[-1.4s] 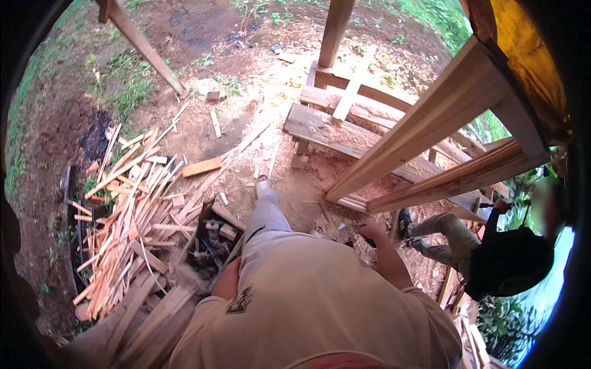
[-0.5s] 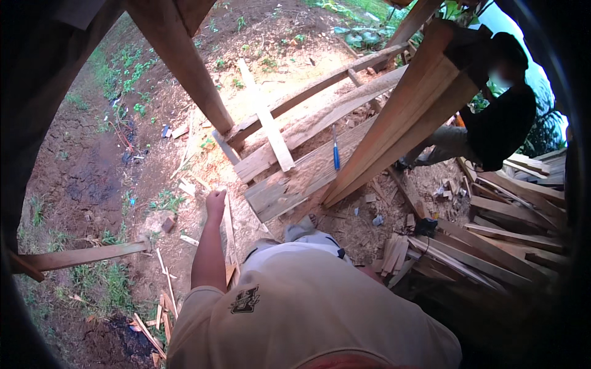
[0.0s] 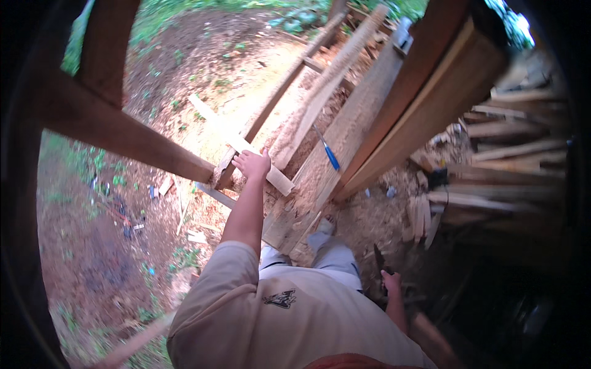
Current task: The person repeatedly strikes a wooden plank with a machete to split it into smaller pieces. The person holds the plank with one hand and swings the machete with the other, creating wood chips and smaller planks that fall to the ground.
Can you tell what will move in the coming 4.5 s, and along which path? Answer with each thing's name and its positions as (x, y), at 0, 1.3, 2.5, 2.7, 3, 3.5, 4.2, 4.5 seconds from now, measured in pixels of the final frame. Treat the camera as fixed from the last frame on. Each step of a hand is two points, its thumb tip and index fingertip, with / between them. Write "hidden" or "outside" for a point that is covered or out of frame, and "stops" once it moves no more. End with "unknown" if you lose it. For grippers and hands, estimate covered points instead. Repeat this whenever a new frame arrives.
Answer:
long pale wooden plank: (241, 145) (251, 193) (280, 214) (286, 216) (281, 215) (280, 216) (291, 213) (303, 207)
hand saw with black handle: (380, 261) (340, 296) (325, 319) (322, 322) (323, 322) (328, 313) (302, 321) (286, 338)
left hand: (264, 151)/(240, 151) (219, 219)/(217, 230) (260, 204)/(256, 195) (285, 203)/(285, 192) (327, 213)/(331, 203) (315, 222)/(323, 217) (313, 211)/(319, 203) (319, 206)/(324, 202)
right hand: (382, 271)/(384, 275) (342, 302)/(344, 305) (323, 324)/(321, 329) (318, 329)/(316, 332) (320, 336)/(316, 340) (321, 329)/(315, 334) (286, 326)/(280, 328) (270, 339)/(262, 338)

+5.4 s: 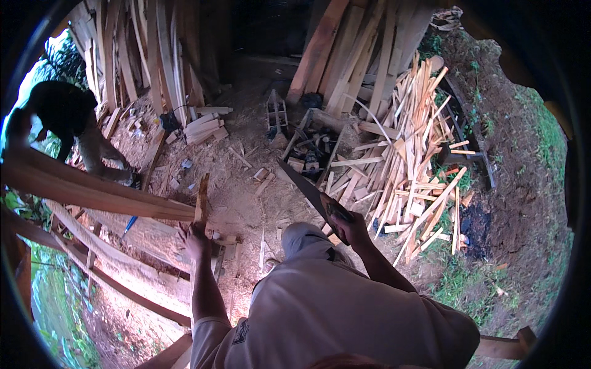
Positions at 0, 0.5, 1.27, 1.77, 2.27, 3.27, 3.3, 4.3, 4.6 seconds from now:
long pale wooden plank: (199, 251) (201, 269) (205, 276) stops
hand saw with black handle: (314, 196) (266, 195) (233, 222) (234, 226) (241, 228) (218, 225) (221, 224) (208, 222) (216, 221)
left hand: (198, 232)/(192, 225) (203, 227)/(199, 223) (203, 227)/(202, 229) stops
right hand: (333, 216)/(335, 223) (310, 225)/(316, 230) (274, 234)/(278, 233) (272, 240)/(280, 236) (284, 241)/(278, 225) (256, 232)/(238, 219) (258, 232)/(241, 219) (243, 231)/(226, 218) (253, 230)/(238, 216)

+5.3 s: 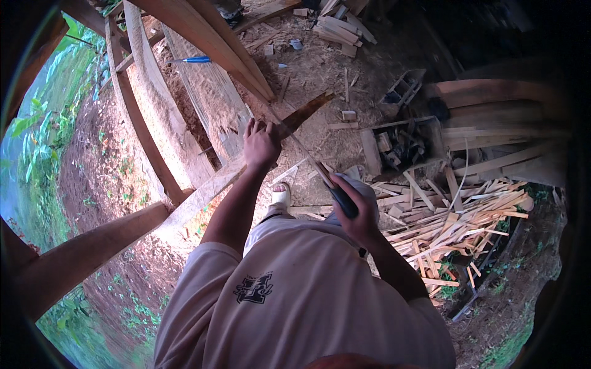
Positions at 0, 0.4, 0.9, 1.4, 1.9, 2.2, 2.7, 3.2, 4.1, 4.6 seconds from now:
hand saw with black handle: (311, 159) (310, 163) (322, 175) (312, 164) (310, 159) (302, 153) (308, 161) (329, 189) (329, 189) (298, 148)
left hand: (275, 134)/(272, 129) (273, 131)/(271, 127) (274, 133)/(272, 130) (273, 132)/(271, 128) (275, 133)/(273, 126) (278, 139)/(275, 129) (284, 142)/(281, 137) (285, 140)/(278, 140) (283, 143)/(278, 141) (284, 144)/(280, 142)
right hand: (337, 201)/(336, 173) (328, 204)/(329, 175) (345, 223)/(346, 192) (332, 207)/(334, 176) (332, 199)/(332, 171) (321, 191)/(328, 167) (322, 211)/(330, 211) (353, 243)/(361, 242) (352, 247)/(362, 249) (316, 193)/(326, 199)

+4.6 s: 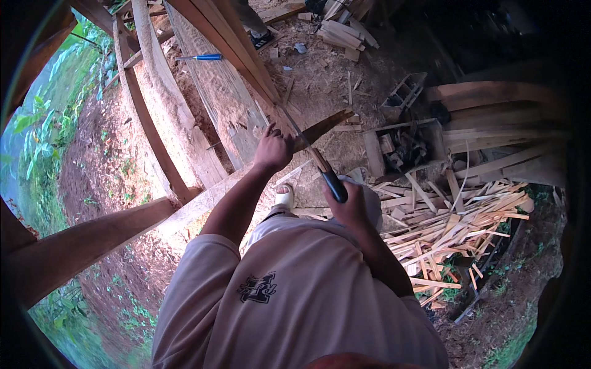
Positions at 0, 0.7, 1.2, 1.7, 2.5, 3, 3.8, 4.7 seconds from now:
hand saw with black handle: (307, 144) (308, 148) (337, 188) (325, 177) (325, 168) (318, 158) (320, 156) (307, 140)
right hand: (324, 187)/(334, 194) (324, 192)/(332, 194) (357, 240)/(366, 241) (337, 223)/(342, 225) (337, 200)/(344, 209) (329, 203)/(336, 206) (334, 201)/(340, 206) (324, 181)/(332, 188)

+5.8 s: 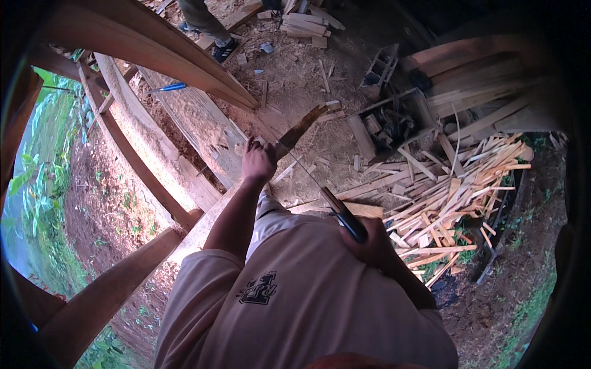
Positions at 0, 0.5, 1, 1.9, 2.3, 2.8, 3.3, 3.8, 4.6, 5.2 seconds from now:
hand saw with black handle: (318, 184) (290, 150) (326, 191) (291, 148) (321, 184) (282, 144) (317, 182) (315, 176) (330, 192) (301, 161)
right hand: (341, 230)/(351, 234) (312, 183)/(323, 188) (349, 234)/(358, 235) (313, 185)/(322, 189) (345, 227)/(353, 230) (300, 176)/(310, 181) (341, 225)/(351, 231) (340, 220)/(348, 223) (354, 240)/(363, 242) (324, 201)/(333, 204)

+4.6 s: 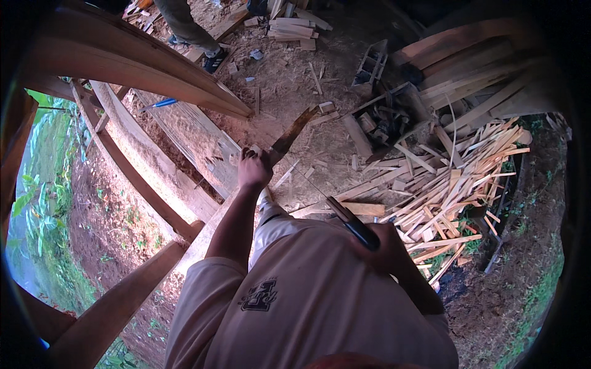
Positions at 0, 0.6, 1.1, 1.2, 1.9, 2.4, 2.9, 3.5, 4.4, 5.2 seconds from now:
long pale wooden plank: (235, 195) (234, 195) (236, 197) (235, 196) (235, 196) (234, 197) (234, 198) (230, 192) (222, 212) (232, 186)
hand saw with black handle: (325, 196) (295, 167) (274, 150) (272, 149) (271, 145) (319, 190) (320, 175) (383, 198) (361, 195) (361, 201)
left hand: (266, 161)/(265, 159) (267, 159)/(265, 157) (269, 159)/(267, 159) (268, 158)/(266, 158) (267, 161)/(265, 160) (266, 161)/(265, 160) (268, 160)/(265, 159) (266, 151)/(265, 148) (245, 194)/(235, 180) (262, 162)/(260, 151)
right hand: (352, 241)/(362, 243) (320, 205)/(330, 207) (299, 185)/(309, 187) (291, 184)/(300, 184) (292, 176)/(302, 178) (345, 232)/(355, 235) (338, 199)/(343, 200) (385, 219)/(385, 225) (371, 218)/(372, 224) (368, 227)/(369, 232)

